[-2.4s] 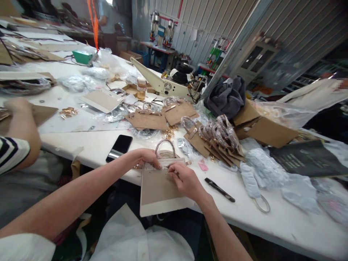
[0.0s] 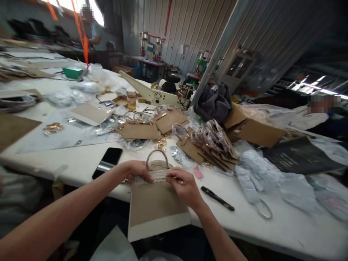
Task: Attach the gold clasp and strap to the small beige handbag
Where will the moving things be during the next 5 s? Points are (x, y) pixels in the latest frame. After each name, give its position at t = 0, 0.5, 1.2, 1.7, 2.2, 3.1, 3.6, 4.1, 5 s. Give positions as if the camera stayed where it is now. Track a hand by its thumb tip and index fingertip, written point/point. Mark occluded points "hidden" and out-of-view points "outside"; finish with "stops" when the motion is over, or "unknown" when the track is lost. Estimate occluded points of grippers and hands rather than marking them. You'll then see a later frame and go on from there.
black metal hand tool: (217, 199) (217, 199) (217, 199) (217, 199) (217, 199) (217, 199) (217, 199) (217, 199) (213, 191)
right hand: (169, 179)/(167, 180) (164, 179)/(161, 181) (165, 178)/(160, 179) (165, 178)/(160, 179) (165, 178)/(159, 179) (169, 186)/(158, 183) unknown

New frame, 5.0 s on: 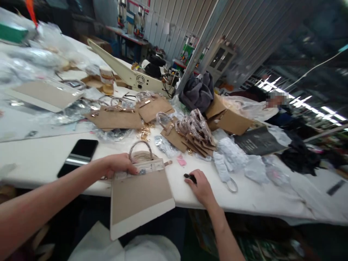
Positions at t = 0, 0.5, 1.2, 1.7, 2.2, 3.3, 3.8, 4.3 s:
beige handbag panel with handle: (140, 194) (141, 196) (134, 191) (134, 193) (133, 197) (133, 198) (142, 193) hidden
black metal hand tool: (191, 178) (169, 170) hidden hidden (145, 163) (142, 165) (152, 161) (142, 163)
right hand: (185, 180)/(188, 179) (173, 153)/(169, 167) unknown

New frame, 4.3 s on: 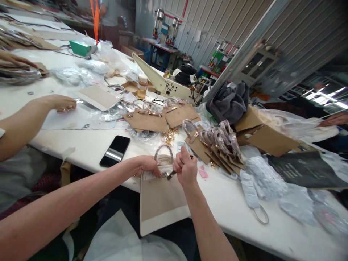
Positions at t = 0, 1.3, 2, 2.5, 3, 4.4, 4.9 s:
black metal hand tool: (178, 167) (181, 162) (181, 173) (175, 171) (177, 172) (175, 174) (220, 181)
right hand: (183, 145)/(185, 163) (190, 135)/(190, 154) (195, 160)/(190, 177) (182, 144)/(182, 163) (186, 146)/(187, 164) (191, 157)/(186, 174) (210, 172)/(215, 185)

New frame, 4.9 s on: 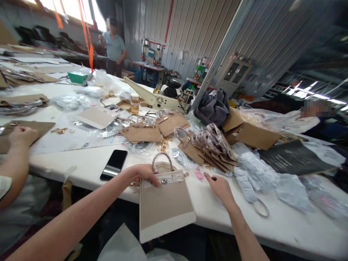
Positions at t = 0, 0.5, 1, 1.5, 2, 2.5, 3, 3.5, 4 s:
beige handbag panel with handle: (165, 201) (170, 205) (171, 211) (159, 200) (164, 197) (150, 191) (152, 191) (156, 195) (156, 193)
black metal hand tool: (215, 180) (219, 192) stops
left hand: (160, 186)/(161, 181) (163, 189)/(164, 185) (155, 199)/(156, 194) (146, 178)/(145, 177) (147, 173)/(144, 172) (142, 170)/(139, 167) (144, 172)/(140, 170) (142, 174)/(138, 176) (139, 175)/(138, 173)
right hand: (205, 173)/(212, 185) (189, 176)/(184, 169) (187, 184)/(182, 186) (177, 177)/(177, 181) (176, 176)/(177, 173) (170, 174)/(172, 166) (175, 173)/(173, 169) stops

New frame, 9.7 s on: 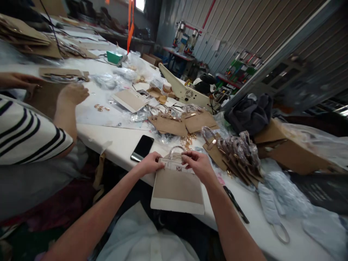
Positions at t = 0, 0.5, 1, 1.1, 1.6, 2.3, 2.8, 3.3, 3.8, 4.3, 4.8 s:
left hand: (164, 165)/(163, 164) (164, 165)/(160, 166) (160, 165)/(159, 167) (160, 164)/(159, 166) (163, 162)/(157, 165) (163, 163)/(158, 166) (163, 163)/(156, 166) (162, 163)/(157, 166) (164, 162)/(160, 157) (186, 172)/(189, 166) (190, 173)/(195, 167)
right hand: (182, 157)/(181, 156) (188, 167)/(185, 168) (164, 168)/(165, 168) (165, 168)/(165, 168) (167, 167)/(165, 167) (171, 164)/(166, 162) (167, 163)/(164, 163) (182, 172)/(179, 171) (181, 181)/(176, 181) (210, 176)/(203, 174) (197, 173)/(195, 172)

